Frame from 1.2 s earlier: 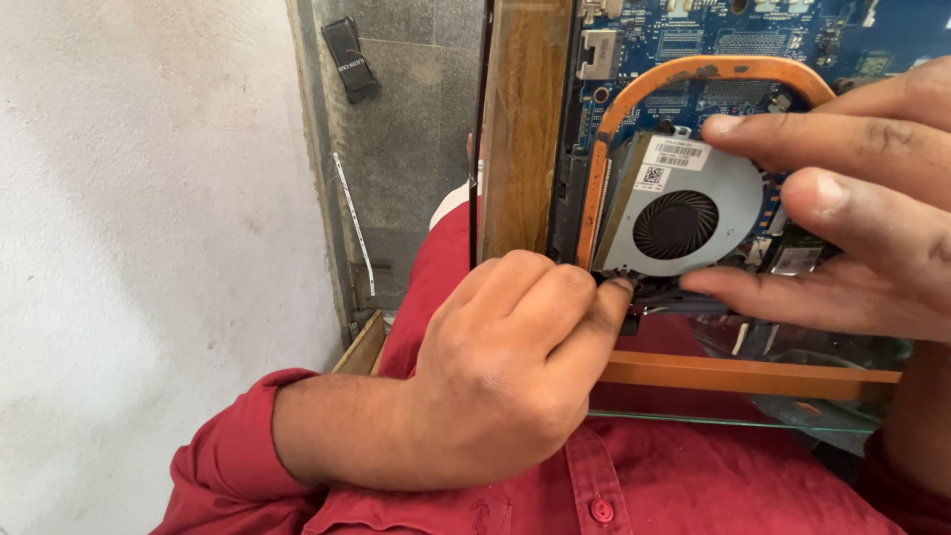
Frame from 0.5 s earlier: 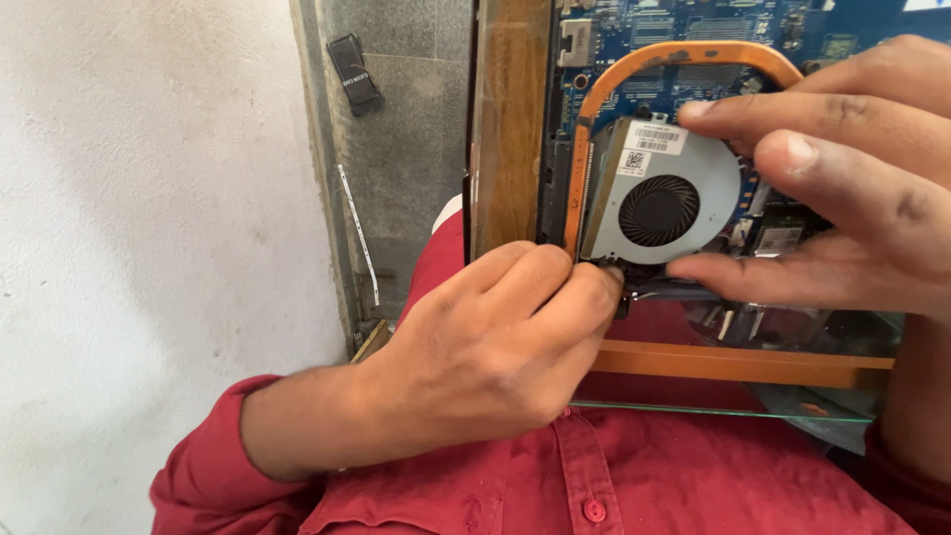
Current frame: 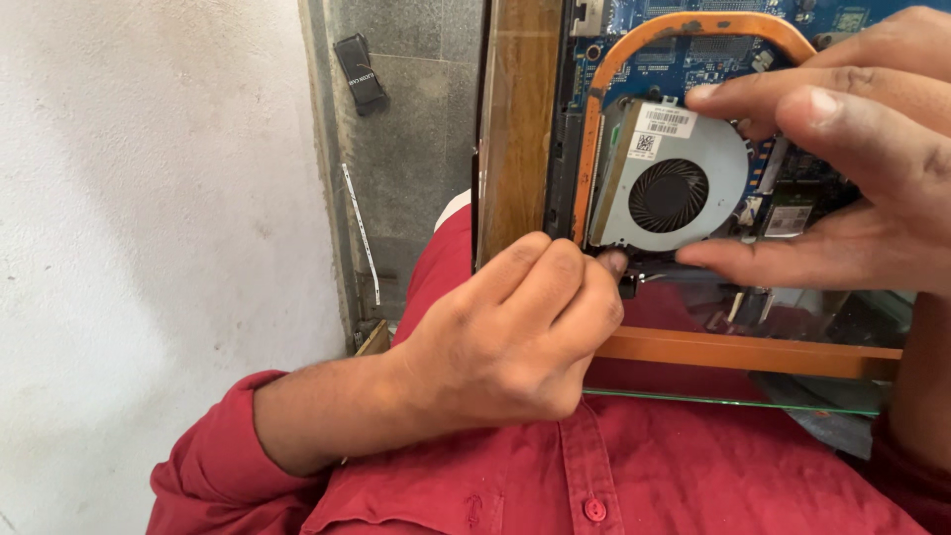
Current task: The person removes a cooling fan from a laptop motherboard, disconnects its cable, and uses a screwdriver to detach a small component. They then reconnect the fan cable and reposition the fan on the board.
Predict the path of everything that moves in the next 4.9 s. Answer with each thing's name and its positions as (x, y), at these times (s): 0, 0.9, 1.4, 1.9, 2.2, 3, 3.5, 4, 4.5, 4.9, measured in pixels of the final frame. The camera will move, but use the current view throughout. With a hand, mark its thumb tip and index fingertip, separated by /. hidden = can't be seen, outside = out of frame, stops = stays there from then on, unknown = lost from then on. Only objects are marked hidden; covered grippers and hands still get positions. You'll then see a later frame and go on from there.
black cable with connector: (692, 278) (692, 278) (692, 278) (662, 271) (653, 268) (641, 275) (642, 281) (643, 281) (653, 286) (638, 345)
left hand: (602, 266)/(586, 275) (594, 286)/(593, 290) (585, 317)/(572, 310) (595, 312)/(580, 301) (583, 307)/(581, 292) (585, 302)/(589, 289) (579, 313)/(590, 298) (587, 308)/(594, 288) (576, 319)/(593, 290) (581, 314)/(607, 288)
right hand: (710, 252)/(752, 96) (696, 265)/(735, 137) (716, 257)/(772, 91) (688, 303)/(694, 286) (670, 281)/(668, 274) (657, 286)/(667, 273) (645, 274)/(668, 266) (650, 286)/(671, 276) (681, 290)/(675, 282) (655, 317)/(674, 324)

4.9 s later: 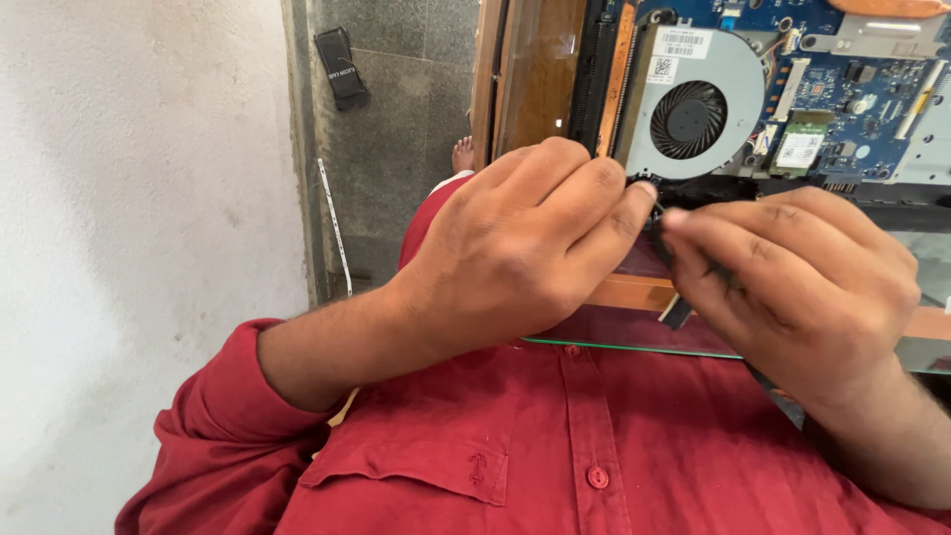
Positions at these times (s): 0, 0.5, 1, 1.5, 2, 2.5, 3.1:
black cable with connector: (663, 251) (648, 267) (647, 268) (647, 270) (678, 242) (710, 215) (710, 215)
left hand: (610, 216)/(642, 178) (628, 222)/(650, 187) (593, 228)/(628, 193) (607, 247)/(639, 207) (603, 253)/(626, 207) (609, 244)/(632, 200) (606, 252)/(628, 204)
right hand: (674, 232)/(700, 227) (684, 207)/(705, 200) (681, 192)/(707, 192) (681, 188)/(705, 187) (733, 175)/(772, 116) (697, 178)/(733, 52) (720, 178)/(796, 26)

